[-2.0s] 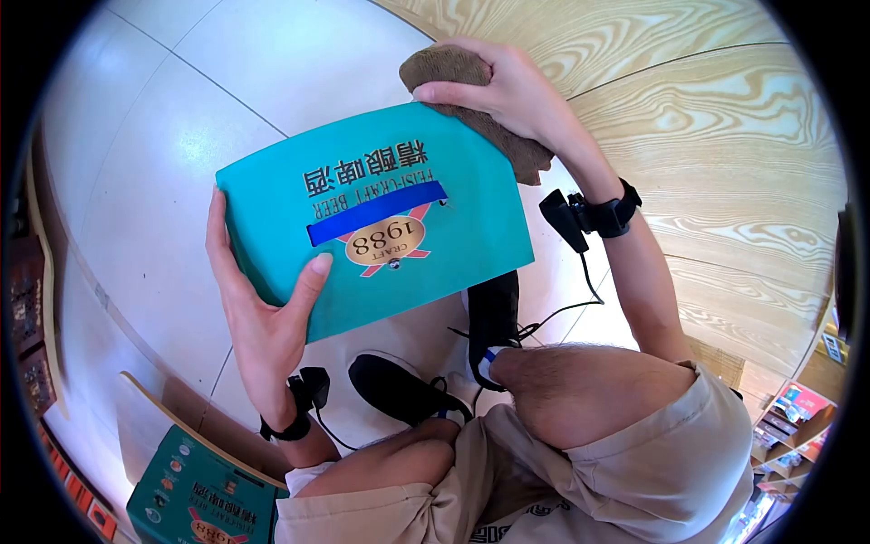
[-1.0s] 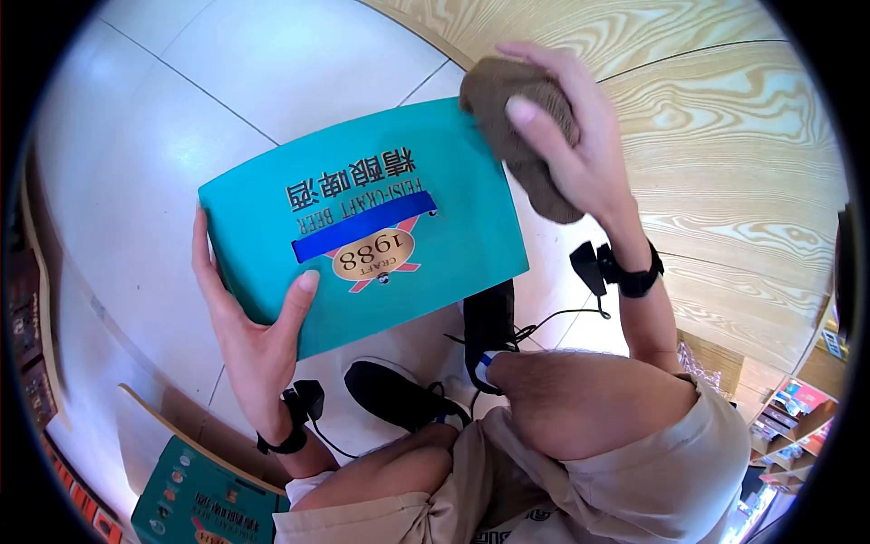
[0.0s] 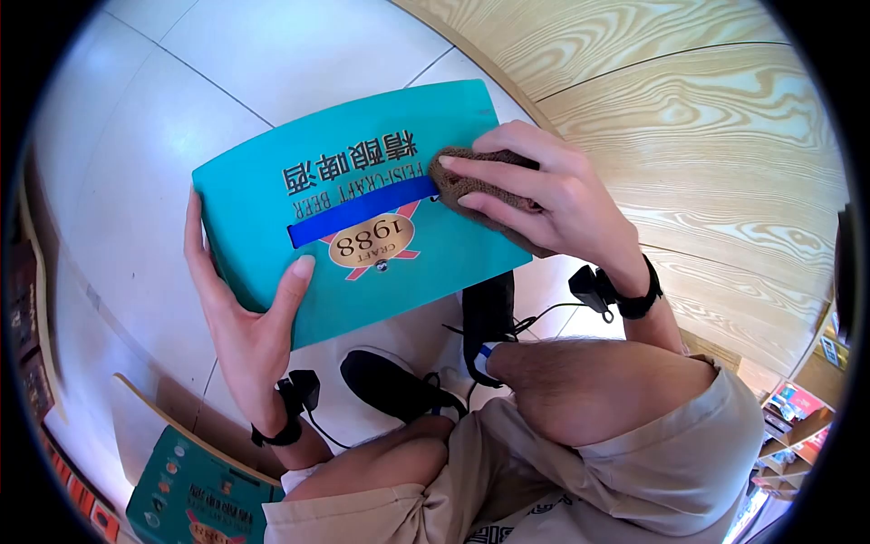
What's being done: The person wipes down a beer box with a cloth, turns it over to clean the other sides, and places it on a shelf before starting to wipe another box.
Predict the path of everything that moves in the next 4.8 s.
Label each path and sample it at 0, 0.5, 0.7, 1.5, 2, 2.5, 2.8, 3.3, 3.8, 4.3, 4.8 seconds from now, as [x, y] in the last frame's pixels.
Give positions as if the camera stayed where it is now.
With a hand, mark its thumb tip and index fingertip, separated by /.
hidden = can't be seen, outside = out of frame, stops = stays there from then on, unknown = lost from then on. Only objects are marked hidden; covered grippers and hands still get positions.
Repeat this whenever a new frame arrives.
left hand: [301, 251]/[201, 188] [303, 252]/[201, 191] [303, 252]/[201, 191] [300, 253]/[201, 192] [296, 252]/[199, 192] [303, 254]/[202, 197] [302, 253]/[202, 196] [300, 254]/[198, 198] [300, 254]/[199, 197] [260, 239]/[195, 199] [259, 240]/[196, 199]
right hand: [467, 195]/[454, 162] [470, 220]/[459, 188] [474, 234]/[461, 200] [480, 282]/[465, 256] [477, 319]/[459, 301] [458, 268]/[431, 208] [428, 255]/[394, 213] [388, 260]/[365, 225] [367, 267]/[335, 232] [346, 291]/[314, 268] [356, 360]/[331, 344]

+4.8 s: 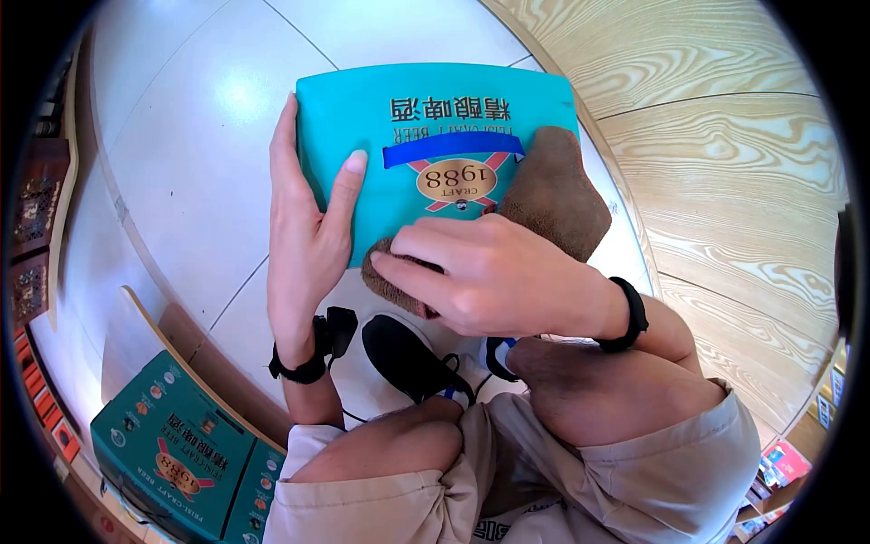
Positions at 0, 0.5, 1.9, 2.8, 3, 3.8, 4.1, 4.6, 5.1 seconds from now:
left hand: [355, 153]/[296, 103] [356, 151]/[300, 102] [355, 155]/[295, 102] [348, 155]/[303, 96] [352, 153]/[305, 97] [350, 153]/[349, 102] [353, 152]/[356, 105] [352, 154]/[358, 110] [349, 157]/[355, 113]
right hand: [422, 290]/[403, 266] [469, 320]/[436, 288] [482, 104]/[462, 85] [559, 154]/[550, 122] [539, 157]/[532, 126] [488, 152]/[472, 128] [468, 152]/[450, 131] [491, 138]/[466, 100] [452, 99]/[432, 89]

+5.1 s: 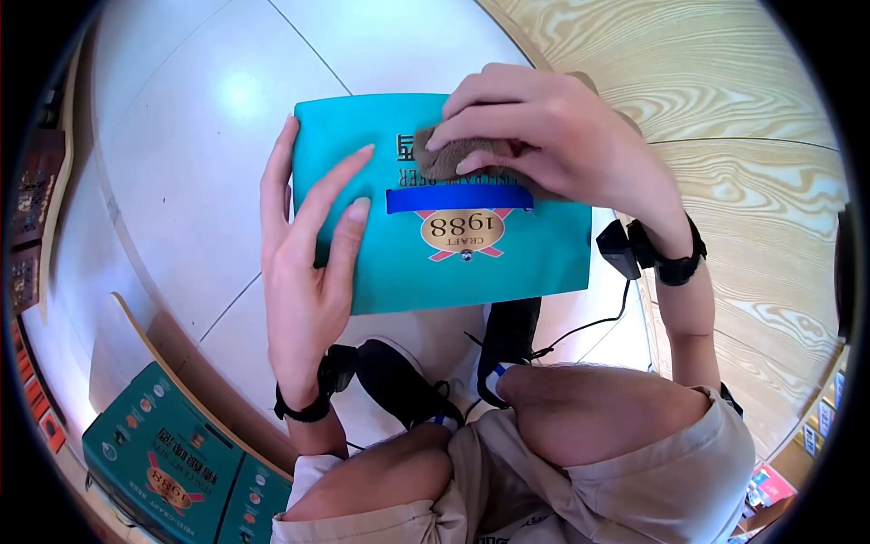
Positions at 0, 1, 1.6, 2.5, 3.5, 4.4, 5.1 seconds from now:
right hand: [471, 146]/[450, 133] [532, 182]/[507, 178] [520, 159]/[502, 138] [507, 124]/[495, 95] [507, 173]/[478, 141] [453, 172]/[415, 161] [432, 149]/[413, 122]

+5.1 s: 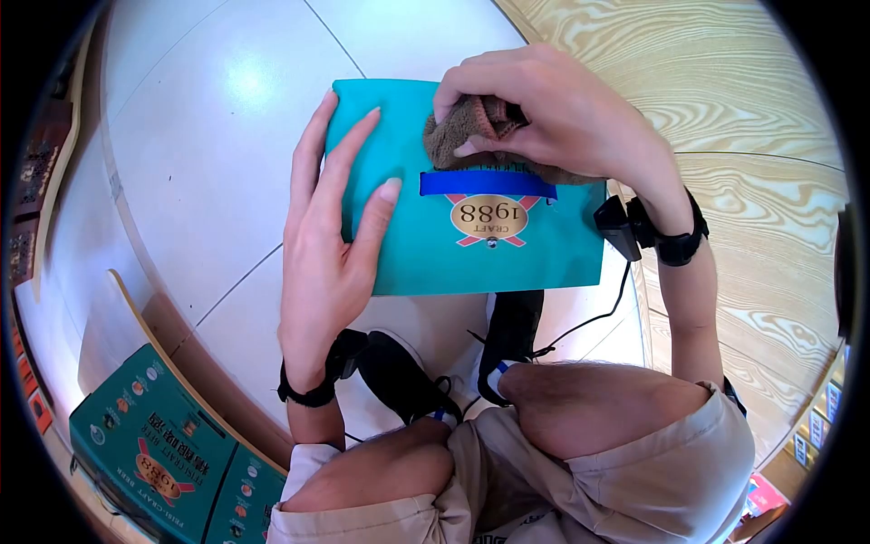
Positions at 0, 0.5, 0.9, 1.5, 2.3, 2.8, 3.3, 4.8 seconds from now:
left hand: [390, 177]/[374, 114] [388, 178]/[375, 113] [390, 178]/[375, 114] [390, 179]/[346, 99] [389, 181]/[327, 99] [390, 179]/[314, 100] [400, 180]/[322, 109] [198, 217]/[98, 212]
right hand: [465, 134]/[449, 107] [467, 99]/[455, 63] [472, 76]/[467, 63] [505, 105]/[480, 71] [445, 90]/[424, 79] [415, 83]/[399, 71] [397, 85]/[379, 67] [552, 147]/[545, 82]

